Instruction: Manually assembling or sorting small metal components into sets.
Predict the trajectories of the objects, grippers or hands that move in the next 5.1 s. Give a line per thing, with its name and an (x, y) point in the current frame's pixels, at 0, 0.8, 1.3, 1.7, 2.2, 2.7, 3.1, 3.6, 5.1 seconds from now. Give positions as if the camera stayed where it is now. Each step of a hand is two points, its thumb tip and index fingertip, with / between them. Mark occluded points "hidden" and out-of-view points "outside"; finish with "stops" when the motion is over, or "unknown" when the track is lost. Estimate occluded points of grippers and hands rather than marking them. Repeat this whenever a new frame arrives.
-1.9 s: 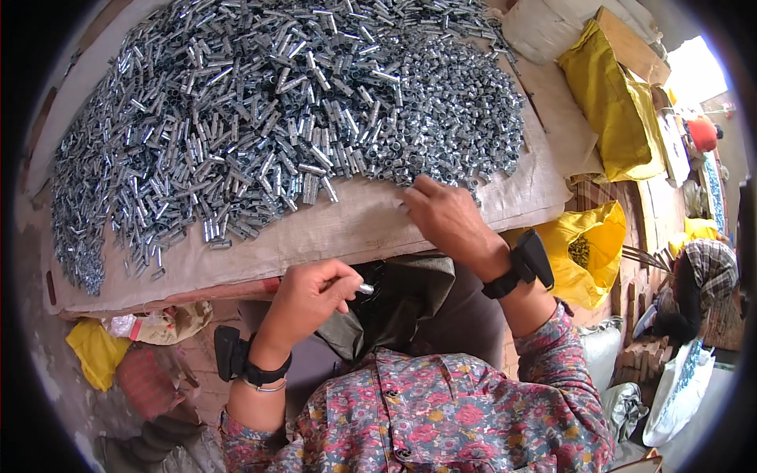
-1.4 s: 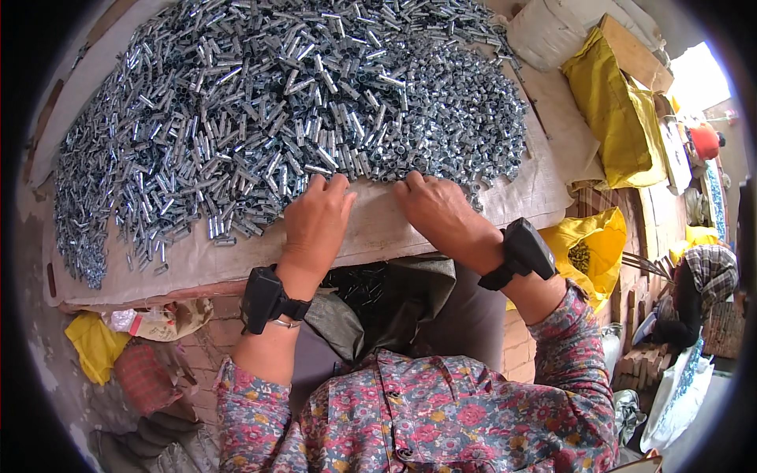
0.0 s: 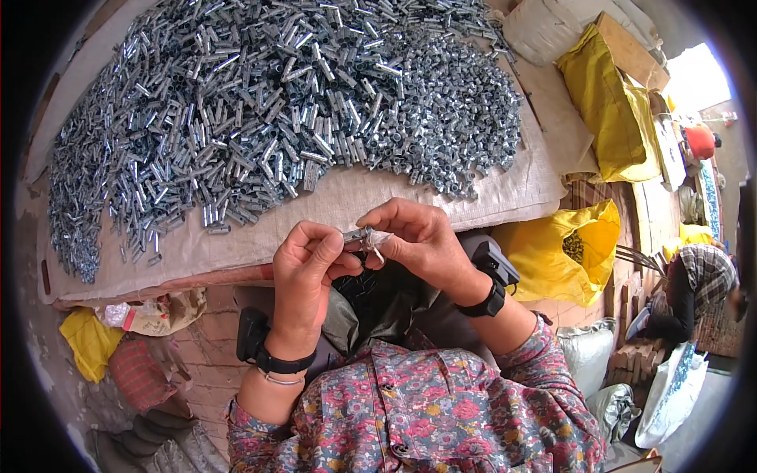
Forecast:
silver metal sleeve: (352, 236) (363, 283) hidden hidden hidden hidden hidden hidden hidden
small metal nut: (365, 233) (375, 285) hidden hidden hidden hidden hidden hidden hidden
silver metal sleeve: hidden hidden hidden (317, 178) (341, 227) (357, 252) (360, 254) (365, 295) hidden
small metal nut: hidden hidden hidden hidden (366, 223) (367, 247) (368, 255) (376, 298) hidden
silver metal sleeve: hidden hidden hidden hidden (381, 195) (381, 195) (381, 195) (381, 195) (360, 228)
left hand: (333, 235)/(335, 235) (348, 270)/(357, 269) (331, 206)/(322, 196) (321, 186)/(315, 172) (336, 234)/(341, 219) (345, 253)/(351, 244) (350, 254)/(355, 246) (355, 278)/(365, 287) (340, 225)/(351, 223)
right hand: (373, 239)/(360, 226) (374, 283)/(366, 273) (427, 195)/(415, 183) (420, 197)/(413, 193) (380, 228)/(367, 212) (381, 252)/(369, 241) (386, 262)/(373, 247) (388, 304)/(377, 296) (383, 229)/(374, 218)

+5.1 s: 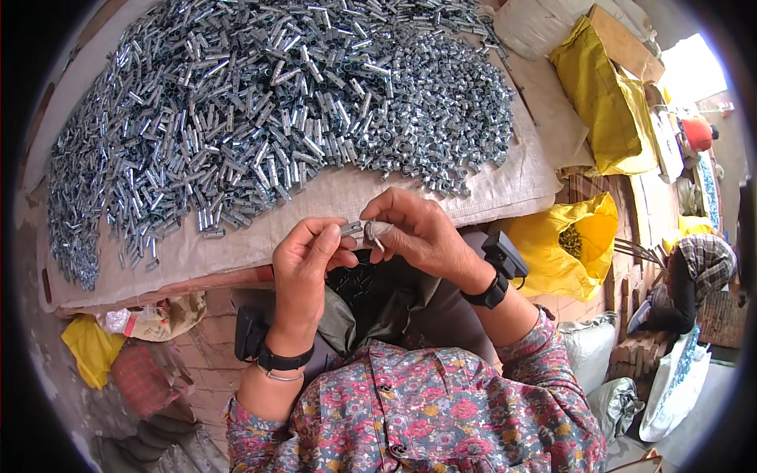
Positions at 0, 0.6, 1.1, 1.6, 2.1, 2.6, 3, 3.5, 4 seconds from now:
silver metal sleeve: (350, 228) (351, 240) (349, 246) (350, 254) (352, 261) (352, 261) (352, 263) (351, 260) (360, 288)
small metal nut: (364, 225) (366, 234) (363, 244) (362, 254) (365, 261) (365, 259) (366, 261) (365, 258) (372, 287)
left hand: (331, 226)/(343, 223) (335, 239)/(343, 235) (334, 242)/(345, 242) (335, 249)/(346, 249) (333, 256)/(346, 253) (335, 258)/(348, 254) (333, 259)/(349, 258) (336, 257)/(348, 257) (345, 273)/(358, 280)
right hand: (375, 229)/(366, 218) (374, 247)/(373, 226) (375, 254)/(369, 238) (378, 261)/(377, 250) (380, 275)/(373, 256) (382, 271)/(373, 253) (378, 265)/(373, 258) (381, 266)/(376, 253) (375, 290)/(369, 280)

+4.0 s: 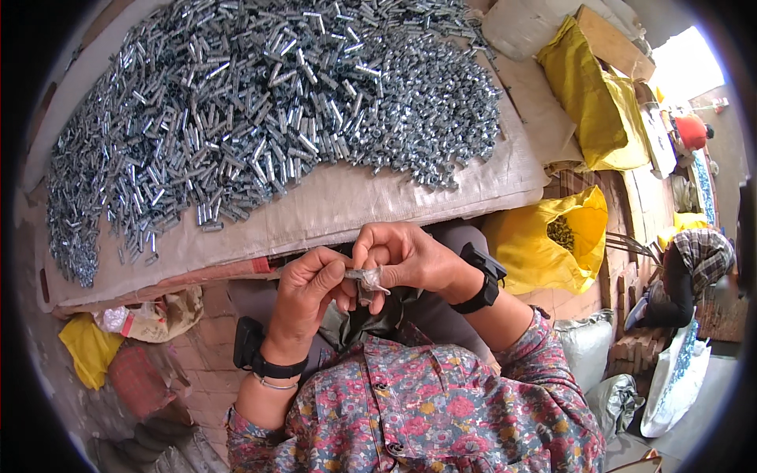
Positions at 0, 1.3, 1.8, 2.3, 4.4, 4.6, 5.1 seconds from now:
silver metal sleeve: hidden (328, 209) (349, 245) (352, 257) hidden hidden hidden
small metal nut: hidden (366, 207) (360, 242) (362, 253) hidden hidden hidden
left hand: (338, 262)/(351, 270) (325, 213)/(326, 209) (339, 248)/(346, 239) (337, 252)/(348, 247) (344, 254)/(345, 226) (350, 263)/(347, 233) (338, 253)/(340, 246)
right hand: (367, 277)/(361, 268) (379, 216)/(371, 197) (367, 242)/(357, 235) (371, 248)/(357, 243) (367, 242)/(356, 225) (364, 250)/(357, 239) (362, 254)/(356, 244)

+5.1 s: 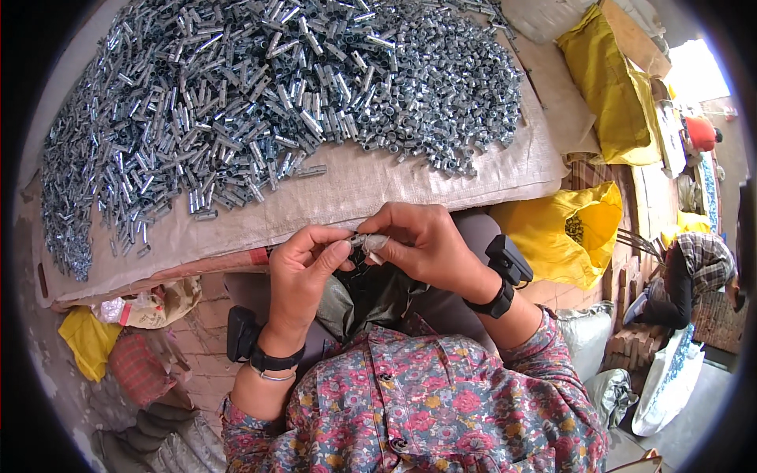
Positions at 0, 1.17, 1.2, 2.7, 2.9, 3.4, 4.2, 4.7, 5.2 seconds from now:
silver metal sleeve: (309, 171) (319, 172) (321, 175) (345, 251) (348, 242) hidden hidden hidden hidden
small metal nut: hidden (400, 162) (400, 162) (354, 254) hidden hidden hidden hidden hidden
silver metal sleeve: hidden hidden hidden hidden hidden hidden (325, 195) (344, 230) (344, 230)
small metal nut: hidden hidden hidden hidden hidden hidden (368, 195) (358, 225) (357, 225)
left hand: (344, 244)/(346, 236) (321, 182)/(319, 167) (323, 183)/(320, 168) (333, 245)/(338, 244) (337, 239)/(337, 240) (309, 179)/(303, 164) (316, 203)/(318, 192) (327, 231)/(336, 226) (330, 236)/(337, 227)
right hand: (370, 245)/(364, 234) (415, 170)/(403, 158) (414, 172)/(403, 161) (358, 250)/(341, 236) (366, 190)/(361, 175) (396, 169)/(387, 160) (383, 203)/(369, 184) (371, 229)/(360, 217) (373, 236)/(361, 220)

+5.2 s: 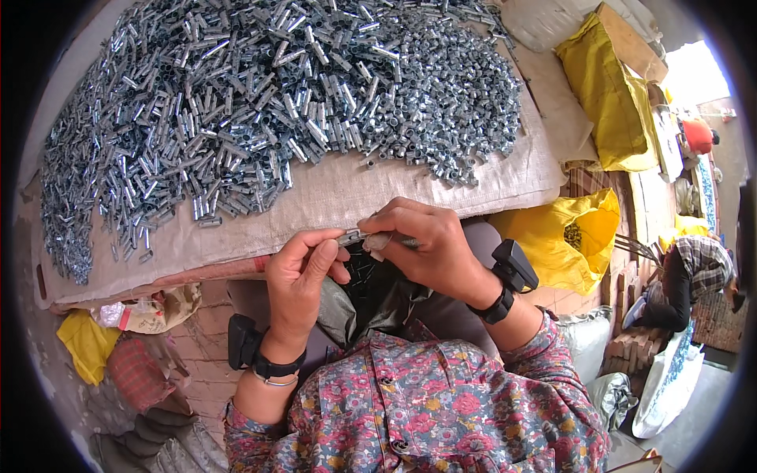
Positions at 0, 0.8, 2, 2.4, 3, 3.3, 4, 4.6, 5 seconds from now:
silver metal sleeve: hidden hidden hidden (292, 192) (325, 234) (333, 242) (347, 255) (370, 276) hidden
small metal nut: hidden hidden hidden (366, 183) (349, 241) (353, 244) (359, 256) hidden hidden
left hand: (335, 244)/(342, 235) (338, 246)/(343, 237) (291, 214)/(287, 205) (293, 204)/(290, 187) (322, 232)/(317, 218) (330, 243)/(331, 229) (336, 255)/(338, 247) (364, 270)/(363, 267) (311, 188)/(321, 164)
right hand: (377, 244)/(367, 228) (382, 255)/(366, 236) (378, 171)/(384, 161) (378, 193)/(377, 183) (365, 254)/(356, 230) (374, 253)/(363, 235) (372, 261)/(364, 247) (389, 164)/(388, 150) (385, 178)/(375, 168)

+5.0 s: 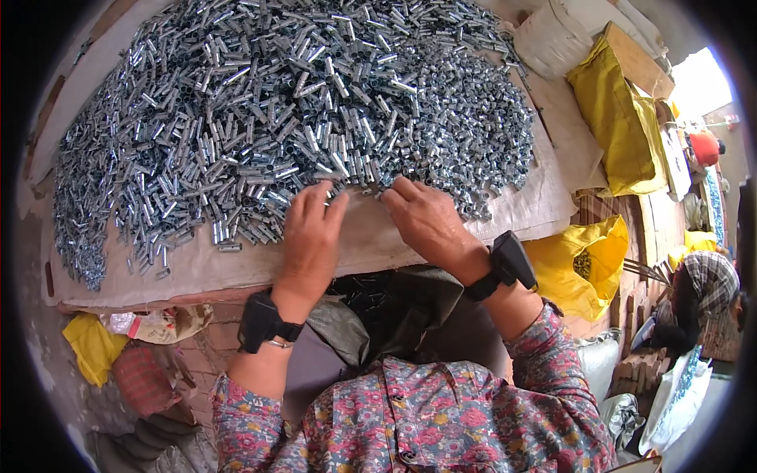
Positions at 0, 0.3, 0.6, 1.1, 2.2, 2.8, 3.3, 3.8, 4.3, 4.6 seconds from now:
silver metal sleeve: hidden (334, 209) (331, 220) (353, 250) (372, 324) hidden hidden hidden hidden hidden
small metal nut: hidden hidden (392, 210) (385, 253) (380, 326) hidden hidden hidden hidden hidden
silver metal sleeve: hidden hidden hidden hidden hidden (286, 234) (297, 228) (359, 271) (363, 277) (366, 278)
small metal nut: hidden hidden hidden hidden hidden (407, 209) (395, 232) (373, 269) (376, 274) (380, 274)
left hand: (330, 217)/(341, 194) (335, 227)/(347, 206) (327, 230)/(326, 215) (347, 258)/(344, 255) (364, 313)/(369, 314) (297, 244)/(286, 229) (294, 243)/(291, 229) (340, 270)/(351, 266) (347, 279)/(355, 273) (351, 280)/(358, 272)
right hand: (402, 210)/(393, 200) (398, 210)/(387, 197) (398, 220)/(396, 206) (396, 259)/(379, 244) (389, 331)/(382, 324) (414, 216)/(412, 204) (403, 242)/(393, 227) (383, 275)/(374, 262) (385, 272)/(376, 267) (389, 270)/(384, 272)

